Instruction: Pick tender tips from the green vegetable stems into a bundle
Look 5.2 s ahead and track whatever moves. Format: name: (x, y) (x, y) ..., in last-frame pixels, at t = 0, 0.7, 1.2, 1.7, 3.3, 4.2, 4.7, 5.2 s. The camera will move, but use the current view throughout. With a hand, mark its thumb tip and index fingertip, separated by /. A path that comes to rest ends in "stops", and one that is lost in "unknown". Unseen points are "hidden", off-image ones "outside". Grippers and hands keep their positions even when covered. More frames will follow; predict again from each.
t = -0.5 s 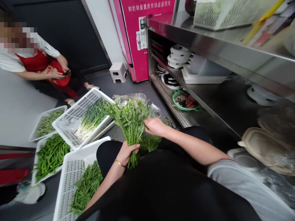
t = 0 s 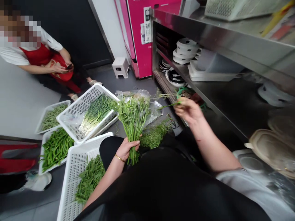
bundle of leafy green stems: (133, 126) (133, 120) (124, 120) (110, 121) (121, 118) (134, 125) stops
long thin green stem: hidden (147, 126) (204, 104) (167, 121) hidden hidden hidden hidden
small leafy green sprig: hidden hidden hidden hidden hidden (157, 107) (159, 114) (161, 112)
left hand: (141, 142)/(142, 136) (145, 135)/(144, 131) (136, 131)/(135, 127) (121, 126)/(120, 124) (128, 133)/(130, 132) (141, 141)/(143, 138) stops

